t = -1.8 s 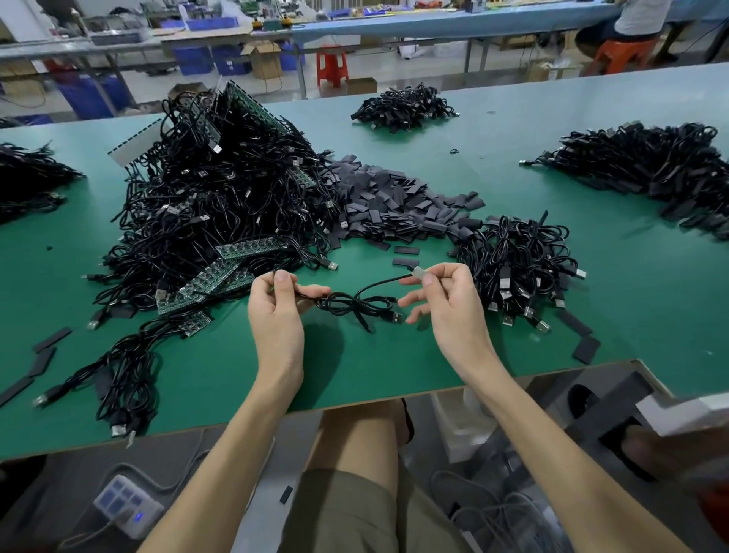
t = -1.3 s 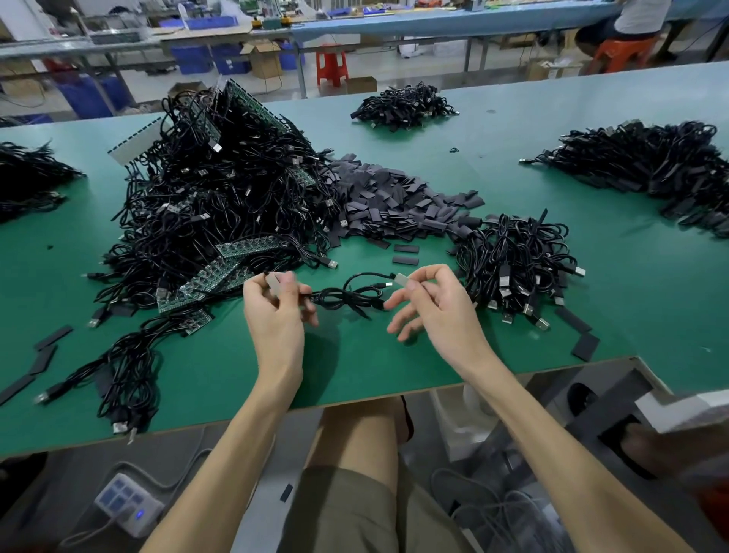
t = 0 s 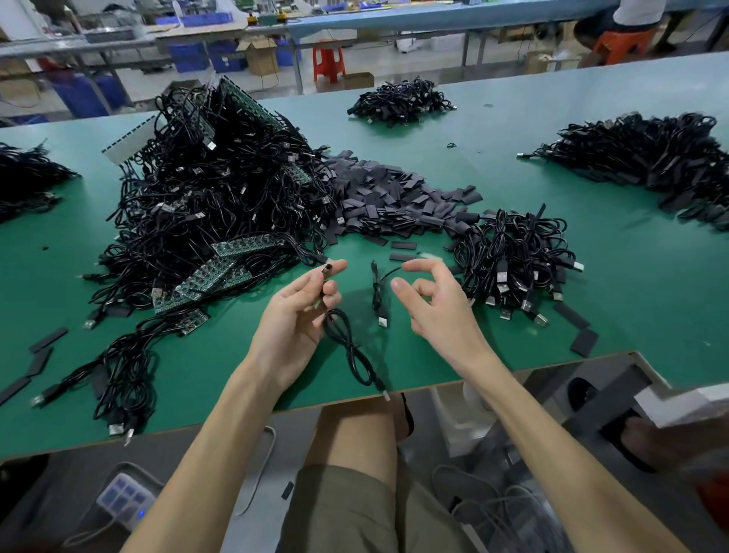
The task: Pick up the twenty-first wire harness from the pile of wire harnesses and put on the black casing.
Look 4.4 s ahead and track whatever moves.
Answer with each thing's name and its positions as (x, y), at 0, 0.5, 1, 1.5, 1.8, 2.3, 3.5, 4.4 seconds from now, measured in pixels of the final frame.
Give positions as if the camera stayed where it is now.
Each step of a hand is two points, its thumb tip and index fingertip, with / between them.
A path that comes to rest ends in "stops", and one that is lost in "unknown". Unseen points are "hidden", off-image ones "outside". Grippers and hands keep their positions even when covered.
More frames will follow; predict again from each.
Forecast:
black USB wire harness: (349, 347) (390, 346) (406, 360) (411, 356) (415, 356) (424, 364) (410, 356) (427, 358)
flat black casing: (402, 258) (402, 258) (402, 258) (402, 258) (402, 258) hidden (376, 298) (367, 289)
left hand: (324, 277)/(345, 266) (345, 282)/(370, 283) (356, 283)/(361, 306) (378, 268)/(373, 281) (384, 257)/(387, 280) (412, 260)/(411, 250) (384, 306)/(388, 291) (358, 292)/(368, 281)
right hand: (396, 277)/(404, 268) (372, 298)/(374, 292) (368, 307)/(372, 309) (376, 290)/(376, 308) (391, 283)/(385, 309) (382, 302)/(396, 329) (392, 285)/(390, 311) (390, 296)/(404, 320)

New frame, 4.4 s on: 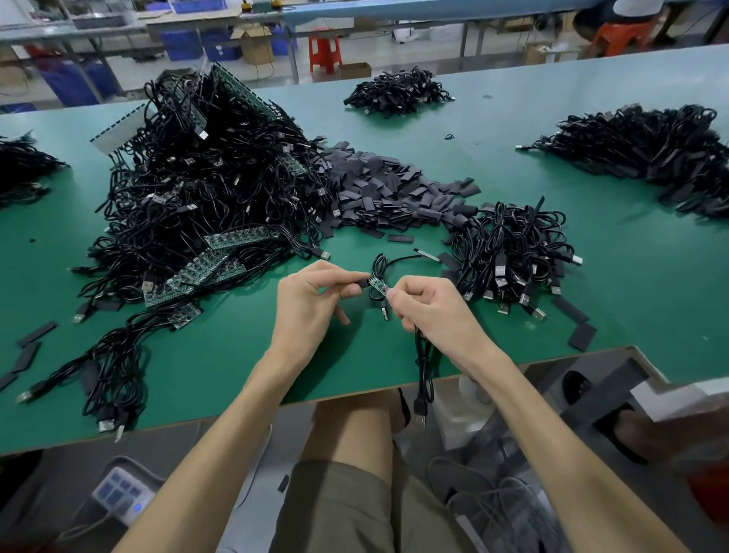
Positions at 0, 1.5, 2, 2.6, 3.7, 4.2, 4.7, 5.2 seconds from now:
black USB wire harness: (424, 353) (450, 357) (455, 358) (455, 356) (439, 359) (439, 359) (396, 351) (402, 355)
flat black casing: (363, 283) (368, 293) (367, 294) (369, 296) stops
left hand: (354, 286)/(364, 275) (365, 298)/(375, 282) (362, 301)/(375, 288) (363, 301)/(376, 289) (365, 305)/(379, 289) (365, 300)/(378, 295) (349, 293)/(372, 290) (365, 300)/(381, 289)
right hand: (386, 290)/(400, 314) (389, 302)/(407, 319) (389, 302)/(408, 319) (388, 302)/(407, 318) (381, 294)/(384, 322) (382, 294)/(385, 322) (378, 297)/(372, 312) (378, 296)/(379, 317)

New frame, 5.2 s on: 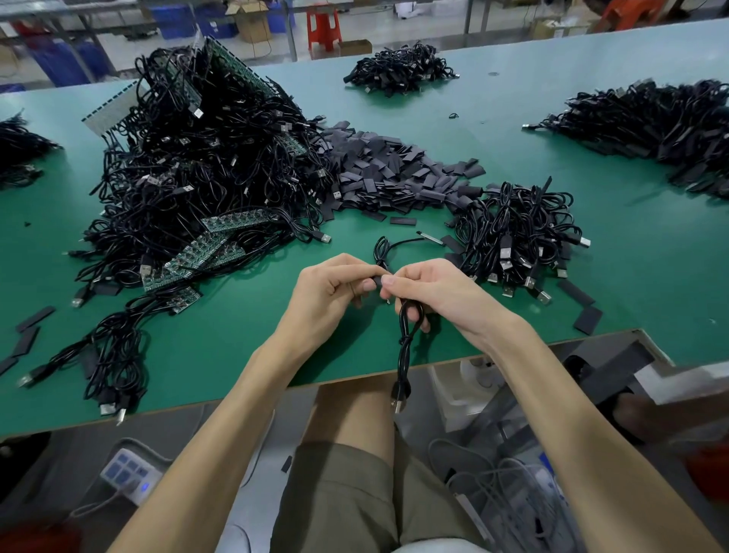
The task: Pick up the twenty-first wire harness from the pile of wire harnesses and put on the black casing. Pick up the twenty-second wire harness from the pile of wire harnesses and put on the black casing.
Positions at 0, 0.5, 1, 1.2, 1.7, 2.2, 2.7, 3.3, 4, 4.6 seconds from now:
black USB wire harness: (406, 337) (400, 334) (404, 338) (404, 338) (409, 339) (416, 335) (407, 328) (396, 328) (484, 235) hidden
flat black casing: (376, 280) (376, 276) (376, 279) (376, 279) (376, 277) (367, 274) (382, 251) (397, 240) hidden hidden
left hand: (367, 282)/(383, 271) (367, 273)/(382, 268) (367, 278)/(377, 278) (369, 278)/(377, 278) (366, 272)/(371, 271) (357, 269)/(361, 265) (365, 268)/(376, 266) (405, 309)/(384, 334) (493, 197)/(486, 206) (382, 256)/(380, 245)
right hand: (381, 278)/(382, 299) (380, 268)/(381, 296) (381, 273)/(382, 298) (381, 274)/(384, 299) (382, 272)/(390, 296) (372, 268)/(385, 297) (390, 257)/(387, 283) (394, 253)/(393, 271) (381, 281)/(384, 288) (379, 276)/(376, 282)

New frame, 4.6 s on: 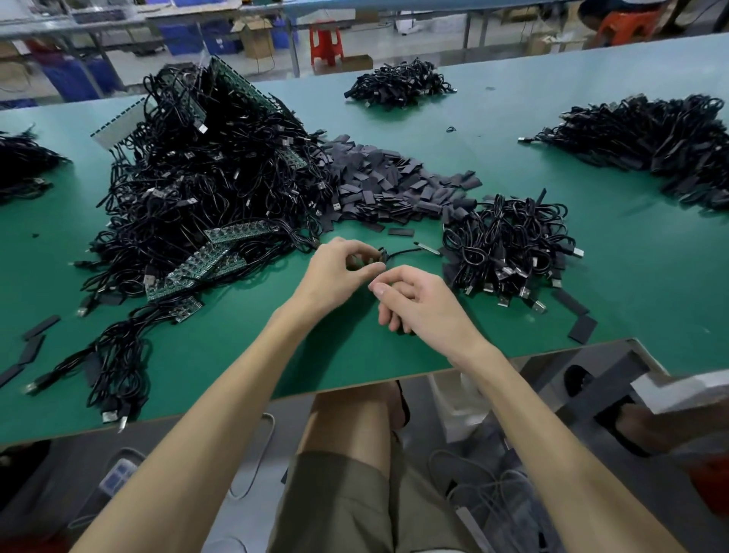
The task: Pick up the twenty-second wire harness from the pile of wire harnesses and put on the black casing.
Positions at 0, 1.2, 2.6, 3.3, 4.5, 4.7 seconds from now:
black USB wire harness: (378, 259) (369, 279) (389, 292) (431, 329) (432, 341) (432, 340)
flat black casing: (400, 231) (400, 231) (400, 231) (400, 231) (391, 280) (391, 279)
left hand: (381, 266)/(379, 255) (375, 270)/(373, 286) (376, 294)/(374, 301) (379, 246)/(389, 223) (389, 279)/(400, 270) (389, 278)/(400, 268)
right hand: (377, 286)/(374, 292) (398, 260)/(397, 254) (401, 271)/(398, 279) (411, 263)/(399, 280) (402, 267)/(391, 284) (403, 269)/(395, 286)

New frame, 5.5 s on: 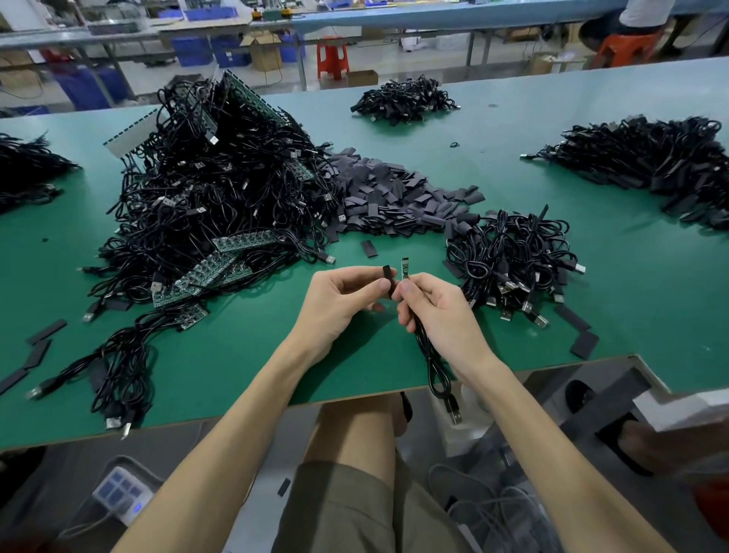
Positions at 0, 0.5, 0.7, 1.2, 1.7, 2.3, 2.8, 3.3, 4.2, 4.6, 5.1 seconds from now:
black USB wire harness: (433, 356) (437, 366) (446, 372) (450, 374) (446, 370) (444, 369) (423, 350) (428, 353) (421, 349) (425, 353) (428, 356)
flat black casing: (388, 277) (370, 264) (370, 263) (375, 266) (377, 268) (383, 273) (372, 267) (382, 273) (382, 277) (379, 288) (380, 286)
left hand: (386, 283)/(391, 273) (367, 265)/(375, 259) (366, 265)/(377, 260) (370, 266)/(383, 260) (371, 267)/(385, 266) (380, 276)/(390, 269) (368, 269)/(378, 259) (378, 277)/(388, 268) (376, 273)/(383, 270) (376, 276)/(380, 268) (377, 279)/(385, 271)
right hand: (404, 282)/(395, 301) (388, 293)/(388, 316) (389, 293)/(398, 320) (389, 297)/(404, 320) (393, 298)/(407, 319) (391, 292)/(397, 318) (395, 292)/(380, 303) (398, 291)/(386, 307) (387, 303)/(388, 309) (386, 307)/(388, 313) (389, 302)/(389, 312)

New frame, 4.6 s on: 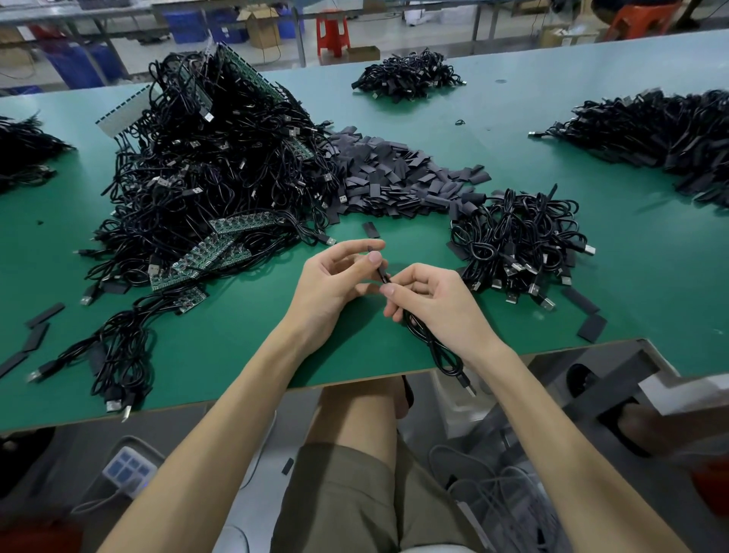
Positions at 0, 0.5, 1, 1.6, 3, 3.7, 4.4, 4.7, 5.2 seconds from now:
black USB wire harness: (427, 336) (430, 339) (428, 339) (429, 339) (411, 295) (482, 244) hidden hidden hidden
flat black casing: (380, 270) (382, 268) (380, 266) (382, 267) (430, 220) hidden hidden hidden hidden
left hand: (377, 258)/(381, 250) (378, 261)/(387, 253) (377, 261)/(381, 249) (380, 261)/(385, 246) (416, 301)/(400, 305) (481, 210)/(483, 216) (300, 249)/(287, 218) (292, 244)/(286, 221) (270, 232)/(256, 225)
right hand: (387, 290)/(390, 296) (391, 284)/(390, 295) (388, 286)/(391, 295) (389, 287)/(392, 296) (418, 260)/(420, 267) (397, 284)/(400, 281) (393, 279)/(390, 277) stops

